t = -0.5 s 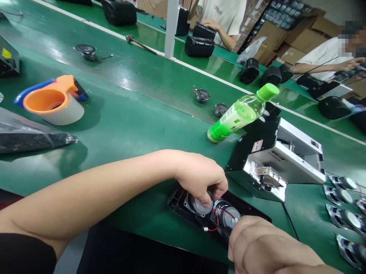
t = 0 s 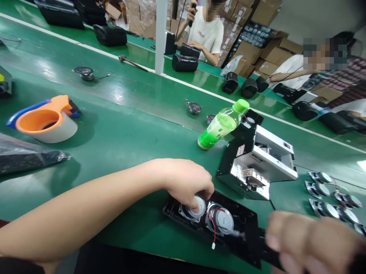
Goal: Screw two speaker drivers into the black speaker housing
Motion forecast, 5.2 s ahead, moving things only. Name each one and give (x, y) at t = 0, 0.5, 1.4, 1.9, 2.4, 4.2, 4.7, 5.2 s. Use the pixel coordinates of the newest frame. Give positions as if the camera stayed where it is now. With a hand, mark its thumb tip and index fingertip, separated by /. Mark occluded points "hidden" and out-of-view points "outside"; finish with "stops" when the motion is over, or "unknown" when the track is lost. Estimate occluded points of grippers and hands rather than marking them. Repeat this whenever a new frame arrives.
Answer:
black electric screwdriver: hidden outside (347, 182) (322, 182) (318, 180) hidden hidden hidden
left hand: (196, 210)/(205, 202) (183, 216)/(188, 196) (185, 215)/(189, 199) (188, 214)/(185, 199) (188, 216)/(186, 199) (191, 215)/(186, 200) unknown

